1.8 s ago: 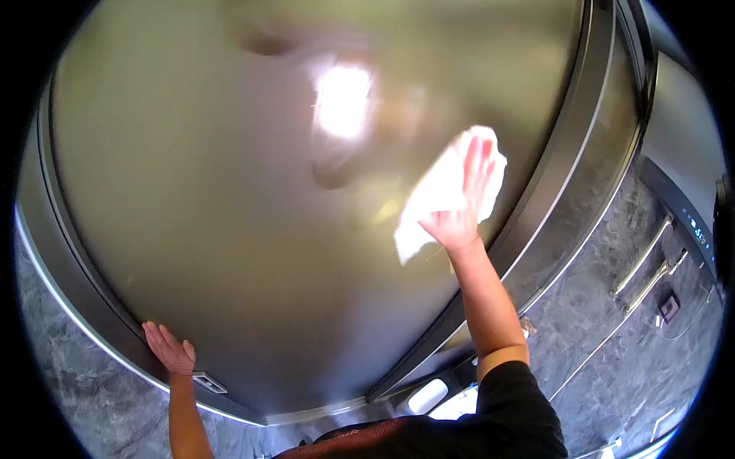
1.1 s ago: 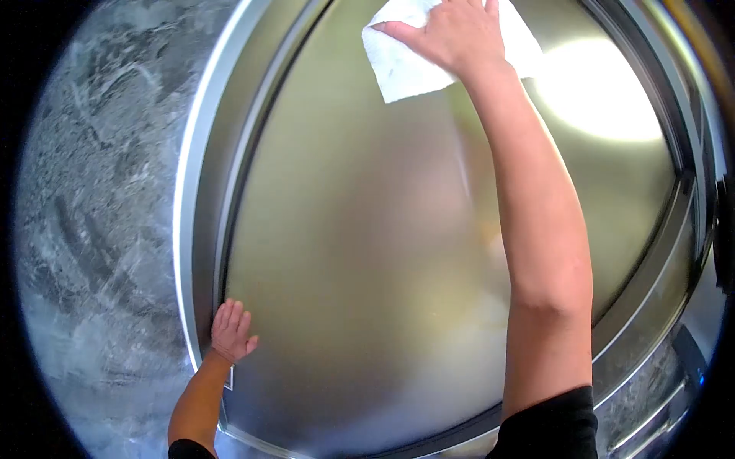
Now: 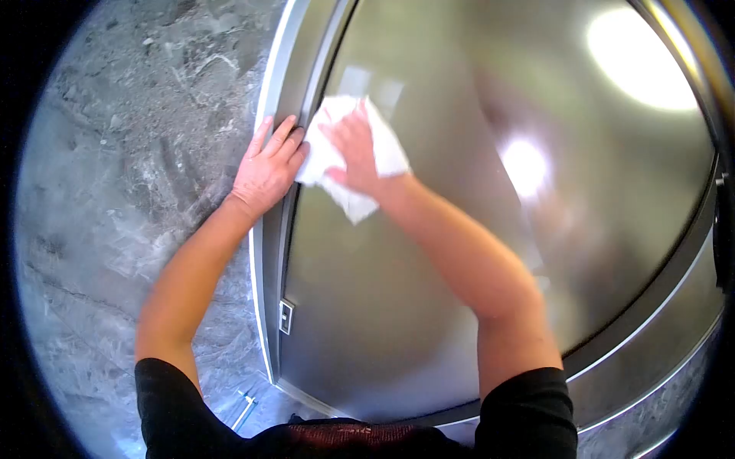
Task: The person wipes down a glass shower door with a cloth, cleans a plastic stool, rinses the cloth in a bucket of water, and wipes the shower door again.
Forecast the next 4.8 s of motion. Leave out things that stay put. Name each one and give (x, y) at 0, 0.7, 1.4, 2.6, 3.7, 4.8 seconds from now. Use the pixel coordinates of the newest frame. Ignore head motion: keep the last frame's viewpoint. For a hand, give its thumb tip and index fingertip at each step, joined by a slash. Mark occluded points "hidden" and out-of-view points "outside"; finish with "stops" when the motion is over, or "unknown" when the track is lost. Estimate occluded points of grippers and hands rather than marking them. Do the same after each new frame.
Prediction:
white cloth: (351, 151) (573, 261) (414, 159) (560, 303) (334, 293) (389, 280)
left hand: (294, 164)/(302, 146) (306, 166)/(310, 146) (298, 160)/(304, 148) (304, 160)/(312, 145) (289, 161)/(307, 145) (279, 160)/(301, 141)
right hand: (331, 173)/(326, 124) (558, 269)/(592, 232) (376, 181)/(376, 120) (554, 297)/(596, 291) (329, 284)/(325, 274) (382, 282)/(372, 257)

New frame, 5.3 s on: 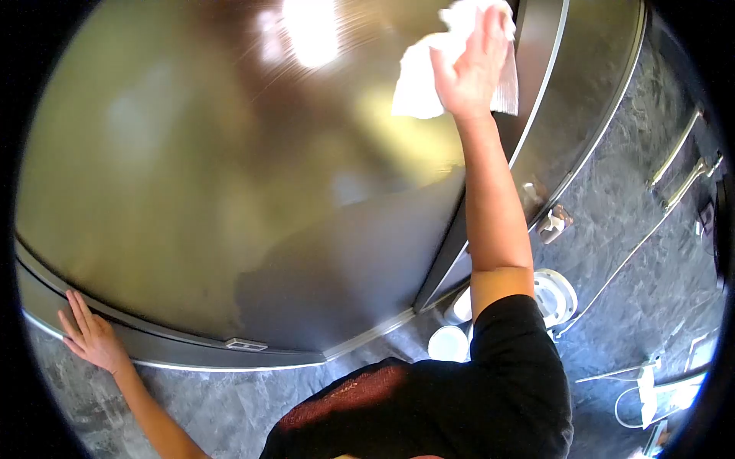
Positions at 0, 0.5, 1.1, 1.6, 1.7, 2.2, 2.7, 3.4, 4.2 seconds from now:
white cloth: (457, 64) (444, 174) (260, 68) outside outside (443, 199) (273, 280) (254, 264) (176, 306)
left hand: (84, 318)/(73, 291) (84, 313)/(71, 293) (82, 309)/(67, 293) (85, 309)/(68, 293) (85, 309)/(70, 291) (88, 306)/(74, 292) (89, 304)/(76, 292) (87, 309)/(73, 294) (87, 311)/(72, 297)
right hand: (435, 45)/(477, 8) (424, 176)/(463, 144) (244, 124)/(225, 42) (343, 17)/outside unknown

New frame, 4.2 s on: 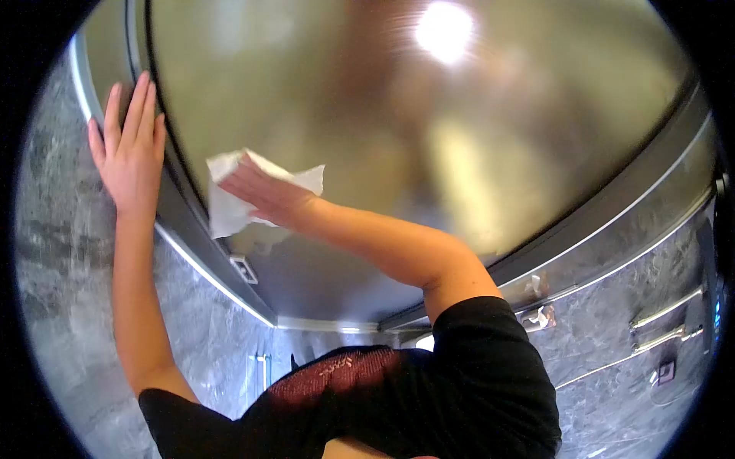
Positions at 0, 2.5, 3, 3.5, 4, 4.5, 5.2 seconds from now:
white cloth: (255, 189) (378, 233) (419, 232) (418, 211) (500, 244) (503, 278) (429, 298)
left hand: (152, 114)/(151, 82) (150, 124)/(152, 92) (157, 115)/(153, 91) (160, 112)/(156, 84) (166, 114)/(165, 83) (171, 121)/(161, 91) (417, 293)/(421, 284)
right hand: (253, 206)/(230, 177) (365, 234)/(372, 209) (413, 234)/(424, 214) (411, 218)/(427, 188) (512, 238)/(527, 238) (536, 267)/(523, 242) (451, 287)/(438, 268)

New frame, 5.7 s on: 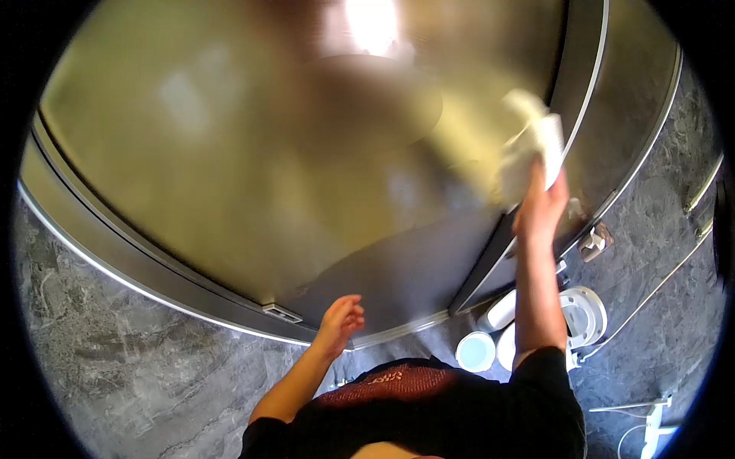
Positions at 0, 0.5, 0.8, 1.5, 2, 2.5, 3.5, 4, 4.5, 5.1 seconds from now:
white cloth: (537, 143) (371, 189) (427, 17) outside outside (219, 115) outside (401, 210) (330, 142) (464, 217)
left hand: (350, 304)/(359, 300) (320, 344)/(325, 344) (313, 363)/(317, 365) (314, 369)/(317, 370) (280, 376)/(281, 374) (241, 367)/(233, 359) (222, 328)/(207, 313) (221, 316)/(205, 302) stops
right hand: (528, 161)/(529, 150) (372, 209)/(359, 172) (355, 74)/(374, 32) (373, 2)/outside outside (237, 144)/(220, 128) (366, 53)/(355, 22) (395, 218)/(394, 211) (330, 180)/(316, 157) (443, 220)/(455, 213)

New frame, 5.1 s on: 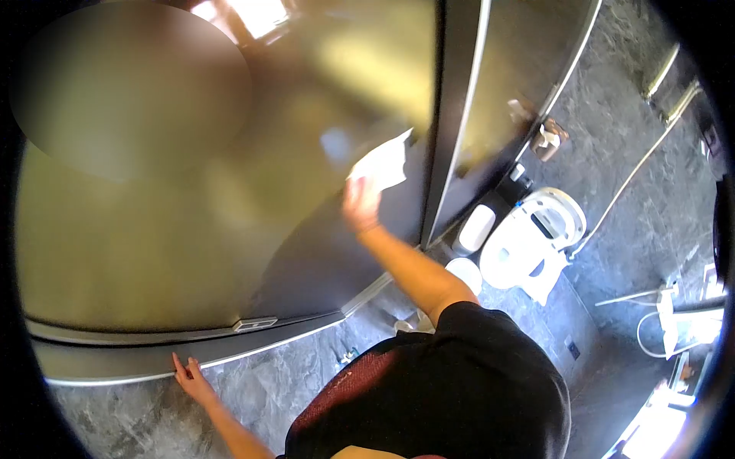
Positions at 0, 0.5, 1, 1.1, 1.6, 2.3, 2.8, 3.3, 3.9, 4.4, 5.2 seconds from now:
white cloth: (381, 164) hidden hidden hidden hidden (535, 321) (523, 338) (500, 347) (478, 323) (472, 300) (441, 299)
left hand: (190, 360)/(174, 353) (194, 354)/(188, 361) (290, 344)/(288, 342) (354, 347)/(354, 348) (422, 352)/(428, 353) (407, 342)/(403, 337) (275, 331)/(259, 342) (280, 330)/(265, 331) (401, 332)/(400, 329) (408, 317)/(406, 316) (402, 320)/(401, 319)
right hand: (358, 176)/(370, 162) (430, 153)/(426, 146) (421, 165)/(418, 158) (420, 165)/(417, 158) (430, 204)/(429, 195) (533, 308)/(530, 313) (526, 330)/(525, 330) (509, 336)/(504, 337) (482, 319)/(480, 317) (466, 302)/(468, 304) (440, 299)/(443, 298)

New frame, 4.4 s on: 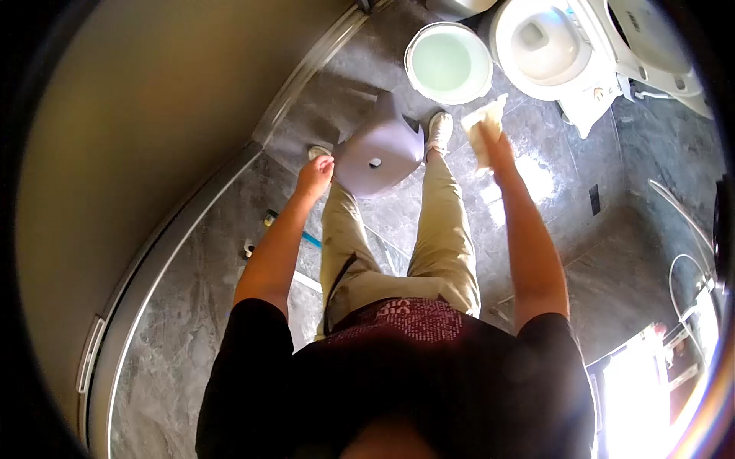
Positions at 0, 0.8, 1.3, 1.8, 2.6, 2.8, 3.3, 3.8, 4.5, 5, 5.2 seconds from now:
white cloth: (485, 130) (411, 107) (365, 146) (350, 164) (373, 179) (395, 145) (402, 126) (376, 181) (407, 89) (435, 62) (439, 76)
lilac plastic stool: (380, 156) (380, 156) (380, 156) (380, 156) (381, 155) (379, 158) (378, 158) (385, 154) (394, 199) (393, 178) (390, 175)
left hand: (332, 163)/(330, 158) (333, 155)/(332, 151) (338, 137)/(340, 135) (323, 153)/(322, 150) (359, 135)/(354, 124) (367, 140)/(364, 122) (365, 141)/(363, 123) (372, 148)/(365, 125) (380, 199)/(371, 170) (376, 201)/(370, 176) (373, 198)/(371, 172)
right hand: (471, 134)/(475, 134) (408, 108)/(416, 103) (373, 140)/(367, 145) (345, 173)/(341, 162) (372, 189)/(369, 185) (405, 148)/(402, 142) (404, 133)/(403, 125) (375, 196)/(370, 193) (416, 100)/(411, 94) (448, 72)/(446, 66) (455, 80)/(459, 73)

